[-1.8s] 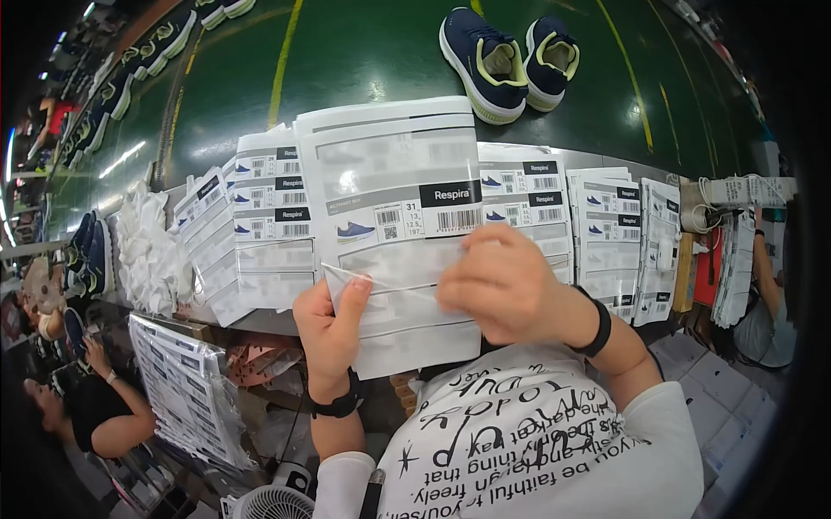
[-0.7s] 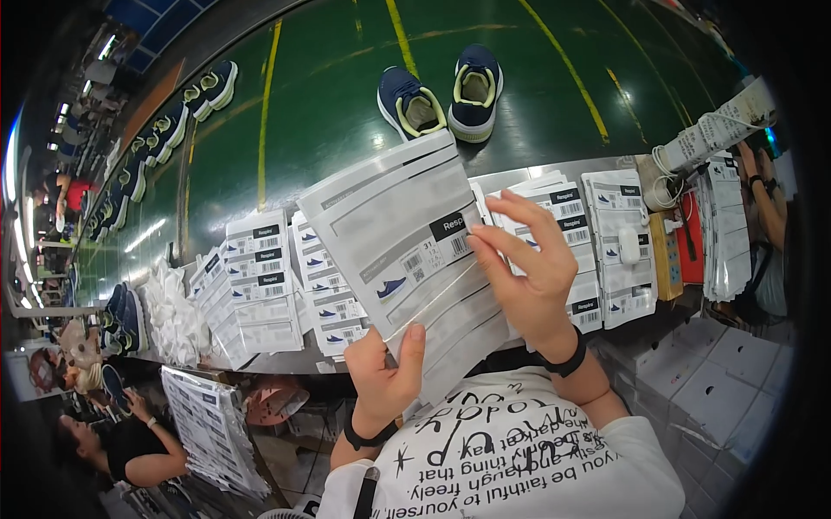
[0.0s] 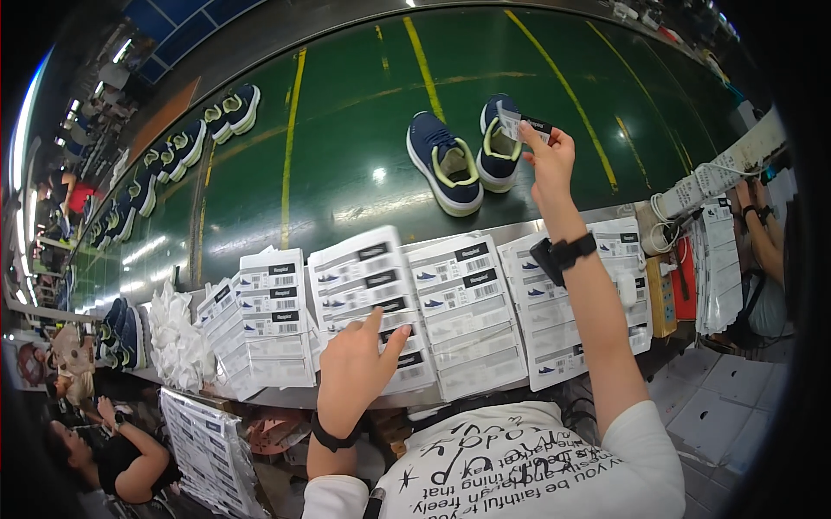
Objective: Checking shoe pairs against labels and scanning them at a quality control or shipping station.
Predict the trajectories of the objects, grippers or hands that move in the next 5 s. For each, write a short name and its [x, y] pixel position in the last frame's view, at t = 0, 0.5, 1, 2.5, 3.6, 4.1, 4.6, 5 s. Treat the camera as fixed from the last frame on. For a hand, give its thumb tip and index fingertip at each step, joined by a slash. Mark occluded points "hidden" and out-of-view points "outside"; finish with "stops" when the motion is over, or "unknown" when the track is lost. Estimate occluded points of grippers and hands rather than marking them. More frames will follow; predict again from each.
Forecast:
Respira barcode label: [525, 127] [559, 128] stops
navy sneaker, left foot: [218, 122] [218, 122] [218, 122] [218, 122] [243, 90] [468, 267] [489, 294] [500, 292]
navy sneaker, right foot: [241, 108] [241, 108] [241, 108] [241, 108] [280, 91] [522, 255] [537, 282] [542, 290]
left hand: [389, 328]/[360, 307] [368, 312]/[320, 290] [368, 318]/[323, 290] [273, 290]/[232, 259] [277, 117]/[265, 122] [504, 390]/[520, 349] [491, 357]/[504, 302] [474, 337]/[504, 282]
right hand: [527, 127]/[547, 129] [515, 187]/[527, 161] [469, 285]/[461, 231] [475, 322]/[474, 285] [473, 312]/[478, 311] [510, 366]/[547, 266] [558, 330]/[551, 283] [570, 318]/[551, 276]

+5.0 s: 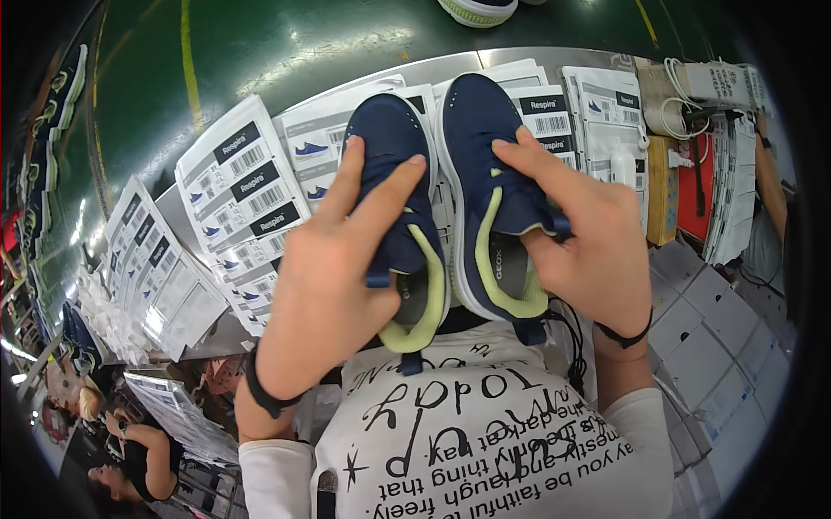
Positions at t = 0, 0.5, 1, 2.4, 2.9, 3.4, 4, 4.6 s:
navy sneaker, left foot: [396, 214] [380, 242] [367, 191] [405, 200] outside outside stops
navy sneaker, right foot: [493, 195] [500, 212] [491, 210] [555, 189] outside outside stops
Respira barcode label: hidden hidden hidden hidden hidden hidden [175, 257] [145, 293]
left hand: [379, 266]/[419, 170] [349, 295]/[396, 171] [377, 268]/[335, 191] [374, 248]/[383, 151] [206, 58]/[194, 26] [145, 243]/[127, 228] [160, 274]/[162, 276] [141, 297]/[141, 299]
right hand: [544, 228]/[510, 157] [567, 248]/[522, 170] [552, 252]/[555, 182] [634, 238]/[622, 174] [505, 31]/outside [416, 29]/outside [247, 313]/[223, 296] [241, 289]/[218, 279]

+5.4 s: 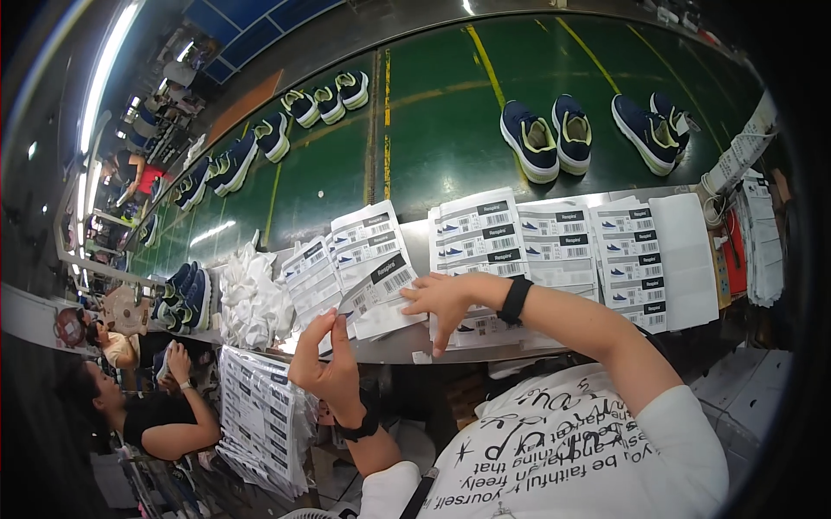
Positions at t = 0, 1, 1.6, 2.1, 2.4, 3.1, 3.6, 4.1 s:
Respira barcode label: [374, 282] [610, 126] [607, 121] [607, 121] [607, 121] [633, 111] [607, 112] [626, 117]
partly used label sheet: [684, 259] [684, 259] [684, 259] [683, 258] [666, 247] [657, 227] stops
left hand: [337, 321]/[331, 320] [358, 337]/[370, 327] [482, 266]/[489, 257] [474, 266]/[480, 256] [470, 262]/[476, 255] [458, 260]/[476, 256] stops
right hand: [442, 340]/[404, 305] [599, 126]/[610, 129] [640, 146]/[660, 126] [699, 303]/[710, 293] [658, 319]/[654, 300] [635, 107]/[636, 108] [606, 114]/[617, 112] [633, 119]/[653, 115]

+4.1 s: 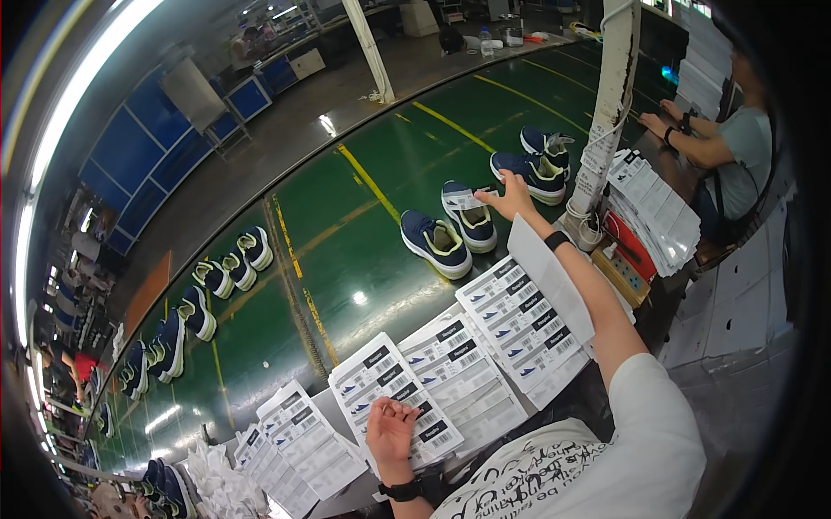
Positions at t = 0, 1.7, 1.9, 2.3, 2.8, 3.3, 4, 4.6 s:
Respira barcode label: [471, 199] [489, 183] stops
navy sneaker, left foot: [238, 270] [238, 270] [238, 270] [238, 270] [238, 270] [238, 270] [251, 274] [453, 376]
navy sneaker, right foot: [256, 248] [256, 248] [256, 248] [256, 248] [256, 248] [256, 248] [303, 230] [490, 327]
partly used label sheet: [545, 275] [513, 329] stops
left hand: [374, 409]/[385, 401] [369, 412]/[377, 400] [369, 412]/[377, 398] [399, 411]/[397, 398] [441, 423]/[423, 396] [299, 260]/[274, 236] [310, 265]/[291, 273] [508, 408]/[489, 401]
right hand: [481, 193]/[499, 174] [512, 347]/[511, 306] [513, 347]/[511, 305] [514, 352]/[512, 309] [522, 363]/[515, 320] [520, 355]/[510, 311] [520, 362]/[509, 320] [502, 374]/[503, 319]

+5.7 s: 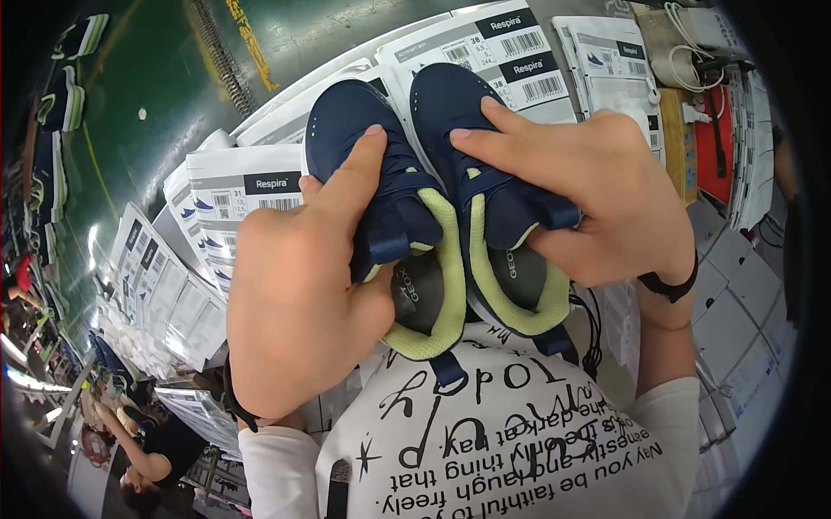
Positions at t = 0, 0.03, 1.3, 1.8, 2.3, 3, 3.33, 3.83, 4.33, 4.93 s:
navy sneaker, left foot: [387, 214] [390, 216] [316, 281] [397, 270] [267, 244] [348, 154] [364, 143] [378, 145] outside outside
navy sneaker, right foot: [491, 201] [493, 202] [489, 273] [631, 136] [506, 194] [460, 109] [465, 99] [415, 57] outside outside
bundle of label sheets: [151, 320] [151, 320] [151, 320] [151, 320] [151, 320] [151, 320] [151, 320] [151, 320] [171, 302] [81, 386]
left hand: [368, 254]/[381, 150] [367, 255]/[383, 151] [313, 278]/[263, 208] [335, 337]/[283, 228] [359, 300]/[289, 222] [338, 249]/[306, 173] [243, 480]/[209, 452] outside [165, 311]/[167, 323] [102, 394]/[92, 391]
right hand: [552, 214]/[473, 141] [553, 216]/[476, 143] [571, 281]/[537, 193] [631, 218]/[640, 187] [638, 208]/[646, 172] [520, 194]/[525, 140] [453, 300]/[426, 233] [487, 234]/[442, 168] outside [318, 260]/[198, 262]

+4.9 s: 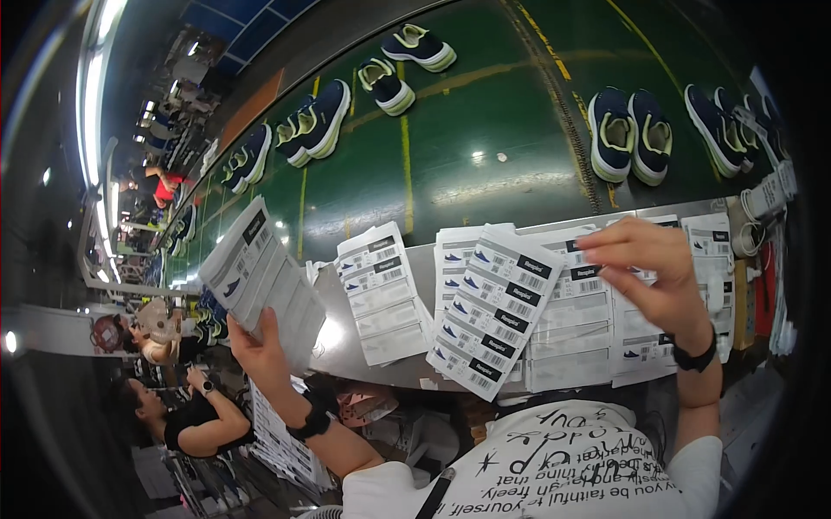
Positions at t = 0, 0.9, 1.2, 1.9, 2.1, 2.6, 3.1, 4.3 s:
bundle of label sheets: [264, 285] [602, 232] [596, 226] [597, 283] [593, 282] [485, 277] [538, 292] [423, 264]
Respira barcode label: [240, 253] [618, 210] [623, 208] [641, 216] [650, 219] [740, 134] [716, 128] [716, 128]
empty label backing sheet: hidden hidden hidden hidden hidden [488, 275] [545, 302] [666, 439]
left hand: [274, 308]/[261, 299] [577, 312]/[559, 286] [596, 305]/[588, 272] [592, 326]/[590, 300] [586, 326]/[586, 301] [459, 289]/[457, 258] [497, 279]/[531, 262] [359, 257]/[370, 246]
right hand: [607, 269]/[593, 249] [607, 291]/[623, 253] [605, 281]/[619, 250] [627, 269]/[631, 247] [631, 252]/[640, 234] [726, 147]/[729, 144] [599, 282]/[591, 238] [700, 428]/[699, 427]

